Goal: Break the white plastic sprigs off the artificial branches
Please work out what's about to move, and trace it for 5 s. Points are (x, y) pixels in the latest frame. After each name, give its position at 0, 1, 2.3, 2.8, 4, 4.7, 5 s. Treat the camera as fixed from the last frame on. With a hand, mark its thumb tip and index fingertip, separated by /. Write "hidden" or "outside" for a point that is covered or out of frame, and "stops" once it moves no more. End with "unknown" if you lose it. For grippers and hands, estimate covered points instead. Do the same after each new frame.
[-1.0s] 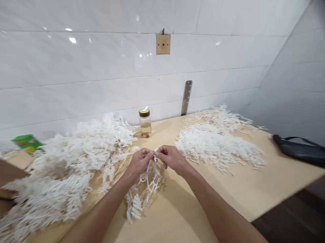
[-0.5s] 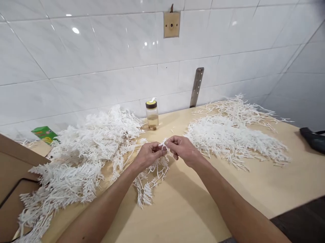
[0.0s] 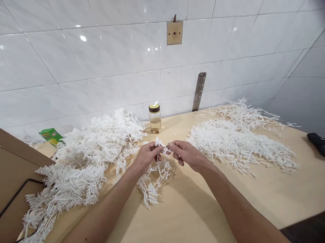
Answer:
white plastic branch with sprigs: (154, 173) (160, 167) (159, 166) (158, 165) (153, 167) (158, 164) (161, 164)
left hand: (166, 146)/(164, 152) (167, 146)/(160, 139) (165, 148)/(162, 145) (165, 148)/(165, 150) (153, 143)/(154, 145) (162, 142)/(160, 144) (162, 149)/(158, 146)
right hand: (168, 146)/(169, 154) (172, 140)/(177, 145) (170, 145)/(173, 143) (178, 137)/(179, 142) (166, 153)/(165, 162) (169, 144)/(172, 151) (170, 145)/(172, 153)

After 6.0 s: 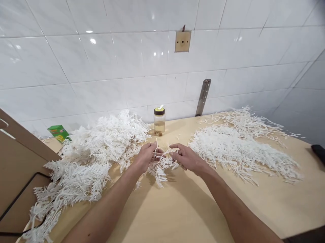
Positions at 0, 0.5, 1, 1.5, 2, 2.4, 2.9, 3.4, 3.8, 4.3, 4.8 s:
white plastic branch with sprigs: (160, 166) (162, 161) (163, 160) (164, 160) (161, 169) (161, 164) (160, 159) (162, 160) (164, 162) stops
left hand: (159, 141)/(158, 147) (169, 154)/(166, 148) (169, 159)/(170, 152) (164, 152)/(165, 153) (166, 172)/(166, 169) (164, 155)/(160, 159) (163, 148)/(160, 154) (171, 151)/(167, 157) (174, 154)/(169, 162) (173, 155)/(172, 159) (175, 153)/(170, 160)
right hand: (171, 153)/(169, 148) (172, 153)/(174, 155) (177, 163)/(170, 159) (176, 143)/(177, 154) (181, 140)/(184, 150) (170, 152)/(173, 155) (178, 146)/(175, 144) (173, 148)/(174, 150) (172, 148)/(173, 146) (174, 155)/(173, 156) (173, 151)/(173, 155)

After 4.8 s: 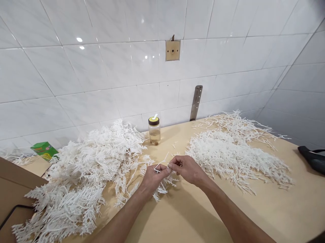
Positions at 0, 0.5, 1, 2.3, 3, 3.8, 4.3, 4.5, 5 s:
left hand: (173, 169)/(168, 176) (175, 177)/(169, 181) (174, 174)/(171, 179) (171, 173)/(170, 177) (168, 171)/(166, 177) (169, 168)/(165, 174) stops
right hand: (171, 166)/(171, 170) (180, 157)/(178, 164) (179, 165)/(176, 165) (173, 172)/(173, 176) (173, 176)/(175, 184) (175, 171)/(171, 169) (175, 175)/(175, 179) (179, 172)/(179, 176) (179, 167)/(178, 169)

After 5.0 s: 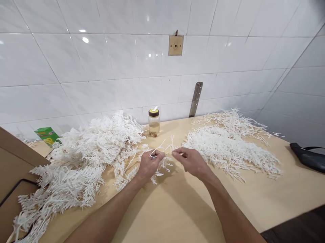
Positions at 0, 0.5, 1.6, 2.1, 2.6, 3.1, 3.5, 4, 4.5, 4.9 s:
white plastic branch with sprigs: (161, 163) (160, 164) (156, 156) (158, 163) (157, 163) (156, 163) (154, 163) (151, 164) (156, 165) (155, 167)
left hand: (165, 153)/(162, 161) (164, 155)/(162, 161) (159, 144)/(157, 149) (168, 153)/(165, 151) (165, 153)/(161, 156) (164, 154)/(163, 154) (159, 154)/(156, 155) (157, 145)/(152, 154) (162, 148)/(158, 155) (161, 147)/(157, 156)
right hand: (175, 153)/(174, 155) (170, 159)/(172, 167) (187, 153)/(184, 156) (174, 150)/(172, 154) (170, 151)/(170, 156) (168, 149)/(168, 152) (166, 155)/(164, 158) (166, 157)/(163, 158) (165, 148)/(164, 149) (163, 151)/(164, 155)

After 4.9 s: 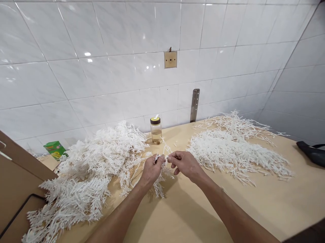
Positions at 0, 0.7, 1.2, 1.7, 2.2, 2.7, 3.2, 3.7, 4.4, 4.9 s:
white plastic branch with sprigs: (160, 175) (165, 181) (166, 178) (168, 182) (165, 177) (166, 178) (166, 178) (170, 179) (168, 175) (167, 178)
small white plastic sprig: (168, 167) (184, 158) hidden hidden hidden hidden hidden hidden hidden hidden
left hand: (165, 155)/(162, 164) (173, 164)/(166, 170) (171, 162)/(167, 167) (173, 163)/(168, 169) (168, 159)/(163, 167) (169, 158)/(165, 164) (170, 159)/(166, 164) (170, 160)/(166, 166) (170, 158)/(165, 166) (172, 161)/(169, 166)
right hand: (167, 158)/(168, 162) (192, 149)/(190, 152) (172, 162)/(171, 167) (178, 159)/(176, 163) (171, 162)/(174, 170) (170, 167)/(172, 174) (168, 162)/(171, 168) (171, 165)/(174, 170) (184, 154)/(183, 156) (174, 164)/(172, 167)

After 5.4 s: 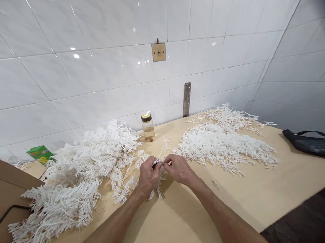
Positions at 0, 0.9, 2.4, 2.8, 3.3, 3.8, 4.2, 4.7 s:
white plastic branch with sprigs: (158, 175) (158, 173) (155, 172) (156, 173) (160, 174) (159, 172) (161, 169) (162, 168)
left hand: (162, 161)/(159, 167) (160, 156)/(155, 164) (156, 155)/(154, 163) (158, 156)/(156, 162) (162, 158)/(159, 167) (156, 152)/(158, 158) (155, 152)/(160, 156) (152, 152)/(155, 156)
right hand: (166, 164)/(165, 167) (161, 160)/(162, 168) (180, 147)/(179, 145) (161, 159)/(161, 164) (168, 157)/(168, 163) (196, 142)/(200, 137) (165, 159)/(164, 161) (168, 157)/(168, 158)

